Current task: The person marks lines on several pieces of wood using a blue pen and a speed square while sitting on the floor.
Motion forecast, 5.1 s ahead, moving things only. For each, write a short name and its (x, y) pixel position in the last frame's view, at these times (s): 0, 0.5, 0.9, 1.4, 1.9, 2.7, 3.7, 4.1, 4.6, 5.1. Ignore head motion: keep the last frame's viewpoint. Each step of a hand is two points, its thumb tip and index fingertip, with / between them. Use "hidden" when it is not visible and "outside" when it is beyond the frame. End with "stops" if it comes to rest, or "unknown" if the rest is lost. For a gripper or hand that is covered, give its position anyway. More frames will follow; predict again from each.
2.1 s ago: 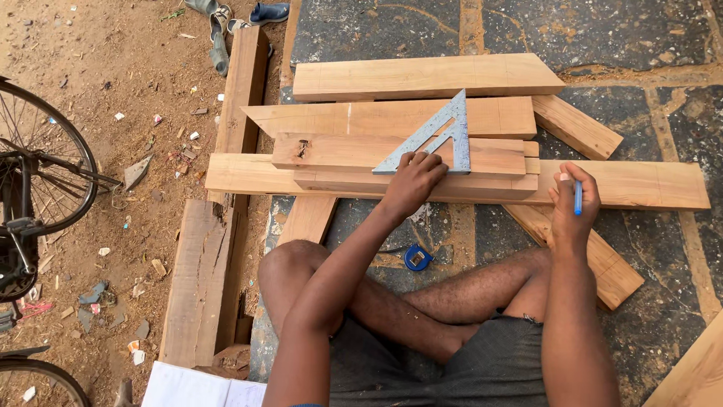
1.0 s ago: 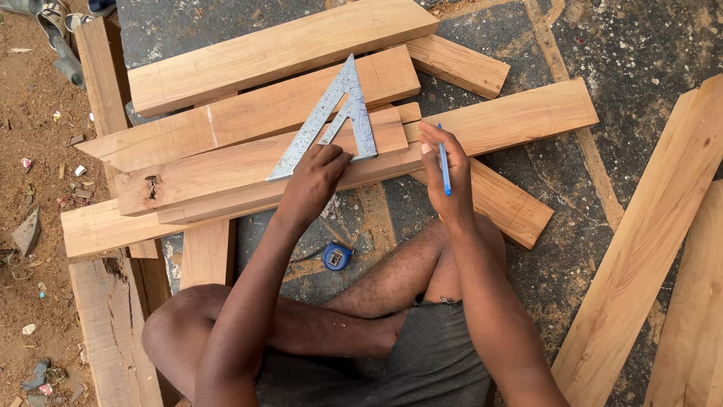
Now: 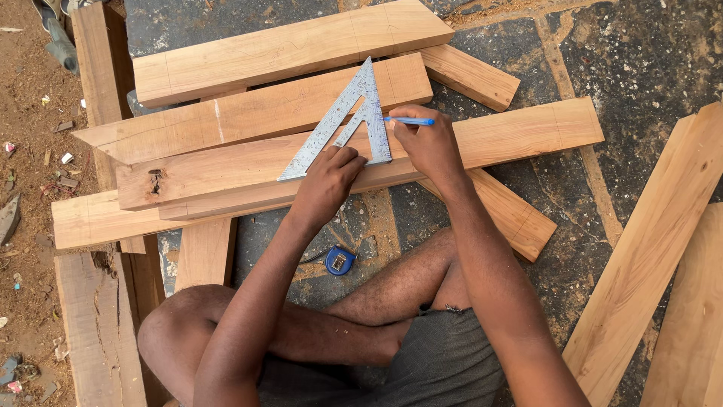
metal speed square: (348, 131) (347, 131) (341, 134) (261, 186) (199, 185) (213, 178) (221, 185) (218, 191) (57, 223) (47, 239)
blue pen: (409, 121) (408, 121) (432, 207) (321, 215) (261, 211) (250, 195) (158, 195) (131, 160) (225, 188) (382, 174)
short wood piece with dark knot: (269, 164) (269, 164) (269, 164) (269, 164) (269, 164) (269, 164) (269, 164) (269, 164) (297, 190) (326, 177)
left hand: (354, 173)/(361, 160) (355, 172)/(360, 161) (354, 163)/(356, 156) (290, 221)/(293, 221) (250, 215)/(248, 211) (254, 206)/(253, 203) (252, 212)/(251, 208) (251, 220)/(249, 213) (129, 246)/(111, 239) (118, 246)/(105, 243)
right hand: (396, 127)/(394, 116) (393, 122)/(390, 110) (409, 199)/(400, 185) (308, 223)/(308, 210) (254, 220)/(247, 210) (237, 196)/(232, 180) (154, 210)/(168, 199) (131, 180)/(138, 170) (234, 227)/(210, 173) unknown

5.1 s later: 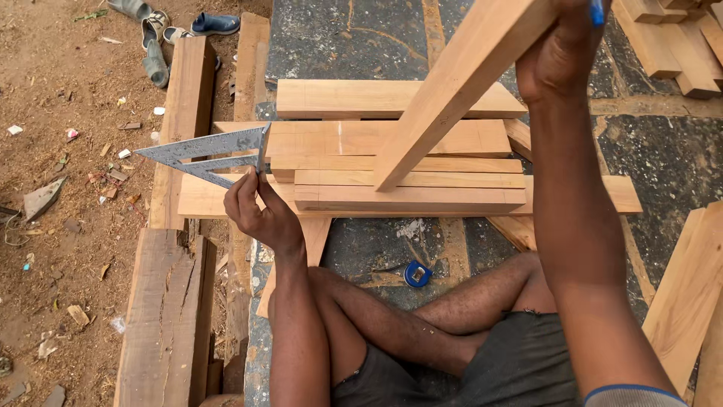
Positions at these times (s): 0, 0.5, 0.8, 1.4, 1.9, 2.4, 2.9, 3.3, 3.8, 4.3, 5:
metal speed square: (217, 155) (351, 142) (461, 147) (482, 169) (480, 159) (477, 159) (474, 159) (476, 159) (473, 164) (573, 163) (604, 178)
blue pen: (454, 183) (567, 198) (543, 200) (566, 203) (557, 195) (558, 187) (529, 170) (539, 177) (551, 213) (531, 234) (567, 234)
short wood piece with dark knot: (410, 176) (428, 173) (418, 168) (448, 158) (448, 158) (448, 158) (448, 158) (448, 158) (448, 158) (448, 158) (405, 163)
left hand: (262, 178)/(258, 171) (369, 180)/(370, 171) (450, 176)/(450, 171) (481, 203)/(490, 180) (487, 192)/(486, 180) (483, 191)/(483, 179) (479, 193)/(481, 179) (483, 194)/(483, 180) (481, 194)/(482, 184) (576, 204)/(568, 197) (411, 167)/(386, 155)

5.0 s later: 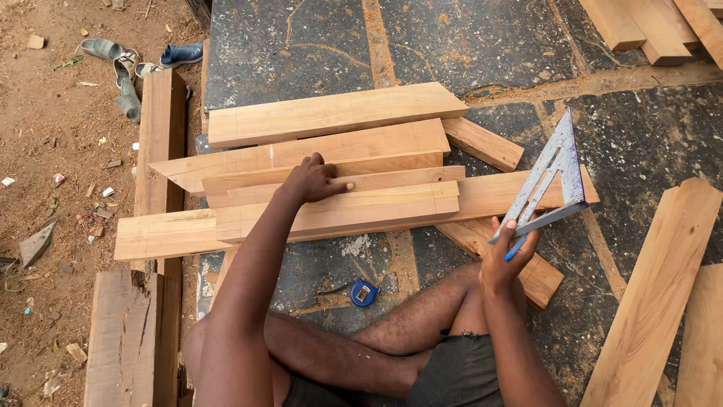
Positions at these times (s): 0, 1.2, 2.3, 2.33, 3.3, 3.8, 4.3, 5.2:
metal speed square: (549, 183) (556, 133) (335, 184) (339, 183) (342, 171) (346, 172) (348, 177) (346, 186)
blue pen: (515, 249) (551, 208) (352, 223) (355, 220) (357, 214) (289, 196) (253, 206) (252, 172)
short wood piece with dark knot: (346, 185) (351, 186) (359, 206) stops
left hand: (353, 189)/(334, 177) (223, 197)/(214, 201) (324, 240)/(319, 220) (323, 239)/(319, 220) (322, 235)/(316, 233) (315, 233)/(313, 226) (316, 237)/(313, 226) (313, 240)/(312, 228)
right hand: (512, 223)/(526, 209) (543, 181)/(530, 164) (338, 244)/(334, 220) (340, 242)/(337, 216) (337, 229)/(345, 219) (271, 208)/(281, 202) (244, 222)/(261, 215) (246, 186)/(248, 180)

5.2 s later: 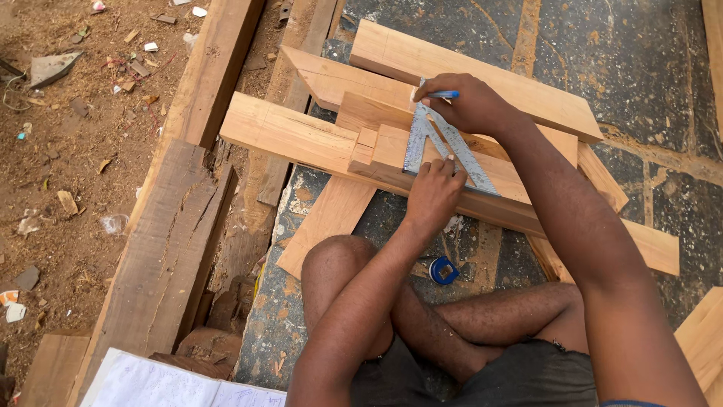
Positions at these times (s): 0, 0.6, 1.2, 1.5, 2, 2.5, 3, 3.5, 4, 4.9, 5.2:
metal speed square: (438, 147) (382, 178) (330, 349) (348, 356) (345, 353) (345, 353) (345, 353) (345, 353) (345, 353) (360, 360) (464, 328)
blue pen: (441, 95) (536, 184) (604, 134) (563, 104) (572, 183) (637, 204) (634, 221) (621, 230) (606, 229) (638, 287) (639, 292)
short wood piece with dark knot: (486, 176) (485, 174) (560, 123) (521, 105) (526, 91) stops
short yellowish wood piece with crack: (454, 132) (454, 132) (454, 132) (454, 132) (464, 143) (520, 139) (521, 147) (496, 159) (484, 162) (506, 166) (506, 166)
left hand: (448, 188)/(453, 176) (454, 254)/(477, 239) (432, 375)/(432, 350) (464, 307)/(447, 288) (376, 93)/(351, 101) (410, 74)/(387, 68) (379, 85)/(365, 85) (362, 104)/(349, 100) (352, 111)/(335, 100) outside/(461, 400) outside/(571, 373)
right hand: (429, 106)/(425, 101) (504, 211)/(533, 163) (558, 160)/(598, 121) (536, 116)/(572, 87) (565, 174)/(562, 179) (634, 186)/(637, 179) (630, 203)/(636, 204) (611, 214)/(617, 222) (597, 216)/(601, 219) (651, 269)/(645, 266) (651, 273)/(644, 271)

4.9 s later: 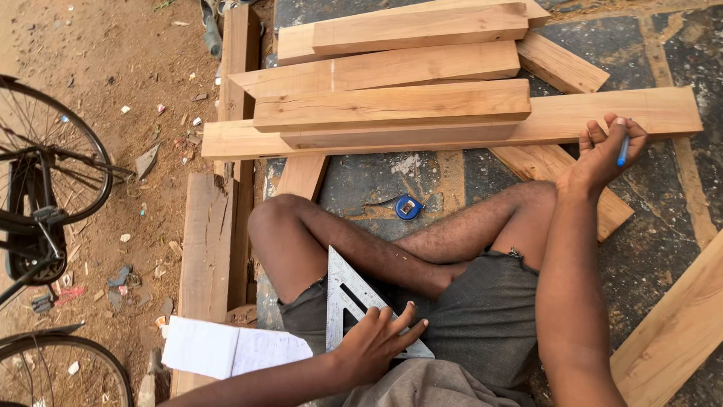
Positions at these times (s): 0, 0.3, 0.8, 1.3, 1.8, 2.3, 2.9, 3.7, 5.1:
metal speed square: (364, 319) (419, 260) (427, 91) (436, 89) (442, 85) (444, 87) (444, 89) (447, 93) (356, 111)
blue pen: (622, 150) (631, 156) (604, 127) (607, 123) (600, 120) (593, 120) (575, 104) (512, 68) (381, 123)
left hand: (391, 353)/(416, 324) (421, 300)/(426, 255) (422, 114)/(412, 96) (440, 126)/(434, 67) (447, 118)/(440, 59) (449, 119)/(439, 61) (442, 123)/(434, 62) (436, 126)/(428, 66) (354, 146)/(353, 140)
right hand: (623, 122)/(622, 122) (631, 127)/(630, 128) (599, 104)/(599, 105) (598, 104)/(593, 105) (588, 102)/(582, 103) (580, 102)/(574, 103) (567, 87)/(553, 74) (502, 68)/(500, 64) (368, 145)/(365, 125)

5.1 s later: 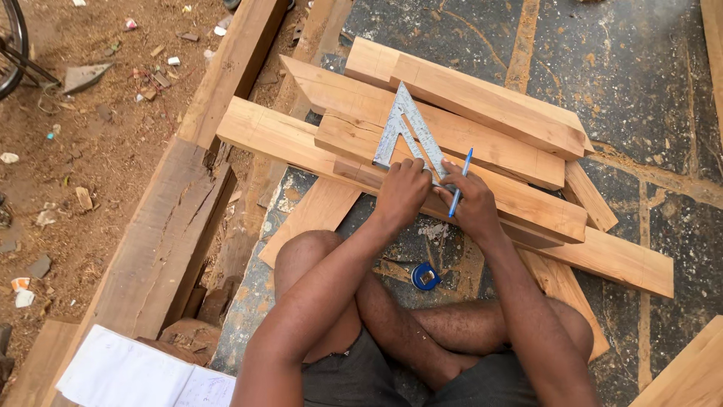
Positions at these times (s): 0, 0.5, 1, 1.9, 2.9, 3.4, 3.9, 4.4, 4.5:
metal speed square: (407, 141) (402, 131) (409, 135) (408, 132) (388, 121) (388, 122) (390, 123) (387, 127) (394, 131)
blue pen: (461, 182) (460, 178) (474, 147) (385, 88) (440, 172) (427, 127) (357, 107) (373, 81) (379, 98)
left hand: (420, 187)/(422, 181) (427, 181)/(425, 178) (425, 180)/(424, 176) (428, 182)/(425, 176) (417, 174)/(414, 159) (409, 167)/(410, 162) (410, 171)/(411, 160) (410, 173)/(412, 165) (417, 174)/(418, 169)
right hand: (436, 194)/(443, 174) (433, 186)/(440, 178) (467, 140)/(453, 132) (370, 111)/(378, 111) (422, 177)/(428, 167) (410, 128)/(401, 120) (343, 115)/(358, 126) (356, 95)/(358, 92) (363, 106)/(359, 101)

